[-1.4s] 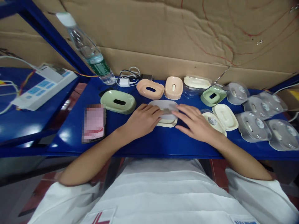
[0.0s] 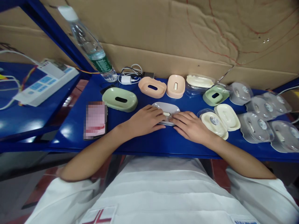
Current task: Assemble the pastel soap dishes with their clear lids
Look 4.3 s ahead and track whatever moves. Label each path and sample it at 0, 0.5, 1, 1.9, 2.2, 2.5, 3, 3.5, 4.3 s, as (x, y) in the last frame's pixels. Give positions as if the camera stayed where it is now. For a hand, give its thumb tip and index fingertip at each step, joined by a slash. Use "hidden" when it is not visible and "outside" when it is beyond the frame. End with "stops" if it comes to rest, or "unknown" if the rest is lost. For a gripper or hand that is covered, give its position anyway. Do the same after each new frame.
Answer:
lavender soap dish: (166, 113) (162, 119) (164, 119) (173, 130) (175, 128) (174, 128) (171, 127) (171, 127) (174, 131)
clear lid: (211, 121) (211, 121) (211, 121) (189, 119) (176, 125) (175, 126) (172, 125) (171, 125) (175, 128)
left hand: (164, 122)/(165, 119) (155, 106)/(157, 94) (165, 117)/(165, 105) (172, 146)/(175, 109) (179, 144)/(177, 107) (177, 144)/(179, 109) (175, 143)/(178, 108) (174, 142)/(179, 113) (172, 142)/(179, 115)
right hand: (176, 127)/(169, 121) (174, 133)/(166, 126) (216, 101)/(219, 97) (184, 130)/(180, 113) (174, 139)/(169, 121) (173, 140)/(166, 125) (171, 138)/(164, 124) (171, 139)/(164, 126) (176, 140)/(170, 124)

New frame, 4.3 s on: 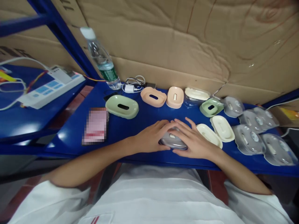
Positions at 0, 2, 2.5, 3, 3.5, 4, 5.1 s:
lavender soap dish: (173, 140) hidden hidden (242, 106) stops
clear lid: (174, 137) hidden hidden (242, 103) stops
cream soap dish base: (209, 136) (209, 136) (209, 136) (209, 136) (184, 132) (174, 130) (177, 140)
green soap dish: (211, 108) (211, 108) (211, 108) (211, 108) (204, 108) (190, 114) (179, 118)
left hand: (170, 151)/(178, 125) (168, 138)/(172, 131) (167, 141)/(171, 135) (167, 140)/(170, 135) (169, 143)/(174, 135) (166, 139)/(166, 131) (168, 149)/(173, 136)

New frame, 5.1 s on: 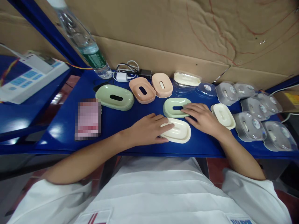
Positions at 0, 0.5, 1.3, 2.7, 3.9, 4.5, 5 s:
cream soap dish base: (223, 116) (223, 116) (223, 116) (223, 116) (233, 117) (188, 110) (176, 111)
green soap dish: (177, 108) (172, 118) (172, 122) (170, 129) (214, 89) stops
clear lid: (206, 90) (206, 90) (207, 91) (170, 126) (215, 86) stops
left hand: (167, 139)/(172, 126) (166, 130)/(173, 122) (168, 134)/(165, 127) (167, 137)/(175, 111) (165, 127)/(169, 118) (165, 126)/(172, 114) (169, 119)/(171, 106)
right hand: (187, 117)/(182, 110) (176, 136)/(173, 125) (192, 102)/(198, 91) (174, 136)/(167, 125) (205, 106)/(206, 102) (198, 112)/(190, 109) (182, 125)/(173, 118)

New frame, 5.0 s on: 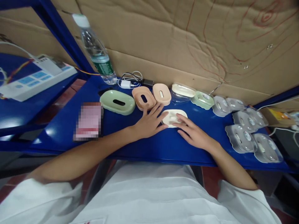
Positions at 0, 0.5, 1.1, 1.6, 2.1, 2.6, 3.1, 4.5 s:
cream soap dish base: (174, 118) (173, 119) (172, 126) (174, 127) (171, 128) hidden hidden hidden
peach soap dish: (144, 98) (147, 99) (175, 113) (175, 117) (171, 119) (168, 124) stops
clear lid: (185, 88) (185, 88) (185, 88) (185, 88) (185, 88) (185, 88) (187, 88) (169, 122)
left hand: (167, 126)/(170, 113) (150, 109)/(156, 108) (161, 112)/(160, 106) (162, 128)/(166, 120) (162, 129)/(161, 125) (166, 131)/(161, 127) (165, 131)/(161, 127) (164, 134)/(169, 114)
right hand: (180, 132)/(172, 125) (178, 133)/(170, 125) (182, 130)/(177, 120) (183, 130)/(177, 121) (179, 131)/(171, 124) (187, 102)/(188, 89) (185, 92)/(184, 84) (169, 136)/(163, 128)

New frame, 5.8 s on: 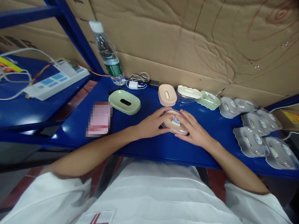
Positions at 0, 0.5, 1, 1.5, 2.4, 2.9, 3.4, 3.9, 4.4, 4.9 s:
cream soap dish base: (190, 92) (190, 92) (190, 92) (190, 92) (187, 103) (179, 127) (174, 127) (170, 125) stops
peach soap dish: (175, 123) (175, 122) (184, 119) (215, 117) (220, 117) stops
clear lid: (176, 121) (176, 120) (184, 116) (216, 114) (221, 115) stops
green soap dish: (125, 102) (125, 102) (125, 102) (125, 102) (125, 102) (125, 102) (125, 102) (142, 102) (151, 102) (173, 123)
left hand: (172, 131)/(177, 116) (172, 131)/(177, 116) (171, 131)/(175, 113) (170, 134)/(176, 124) (168, 125)/(175, 112) (170, 137)/(171, 130) (168, 134)/(166, 126) (150, 115)/(153, 104) (149, 111)/(153, 107) (166, 129)/(170, 127)
right hand: (176, 135)/(176, 115) (176, 136)/(176, 115) (188, 129)/(184, 114) (204, 121)/(204, 112) (200, 103)/(193, 102) (187, 111)/(180, 107) (182, 114)/(179, 108) (183, 113)/(179, 108) (181, 119)/(177, 110) (176, 133)/(174, 128)

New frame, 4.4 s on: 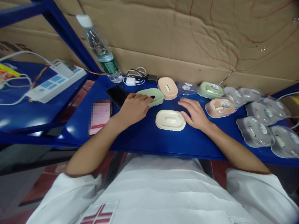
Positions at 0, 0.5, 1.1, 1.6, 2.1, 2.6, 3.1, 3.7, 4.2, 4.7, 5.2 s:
green soap dish: (149, 98) (172, 117) (169, 116) (166, 113) (167, 113) (167, 113) (167, 113) (170, 119) (169, 118) (149, 97) (147, 97)
clear lid: (187, 88) (187, 88) (187, 88) (188, 89) (189, 90) (189, 95) (187, 101) (171, 116) (169, 114) (149, 95) (147, 93)
left hand: (147, 107)/(152, 103) (166, 124)/(170, 122) (164, 126)/(169, 121) (165, 123)/(164, 119) (165, 123)/(164, 120) (164, 124)/(164, 120) (162, 123)/(167, 101) (170, 129)/(172, 105) (167, 127)/(169, 105) (146, 105)/(148, 91) (162, 113)/(165, 105)
right hand: (181, 113)/(177, 104) (176, 127)/(175, 122) (173, 127)/(169, 120) (186, 102)/(189, 88) (185, 103)/(189, 90) (184, 104)/(188, 91) (178, 111)/(183, 95) (168, 128)/(167, 112) (170, 127)/(167, 108) (173, 111)/(172, 95) (168, 106)/(167, 90)

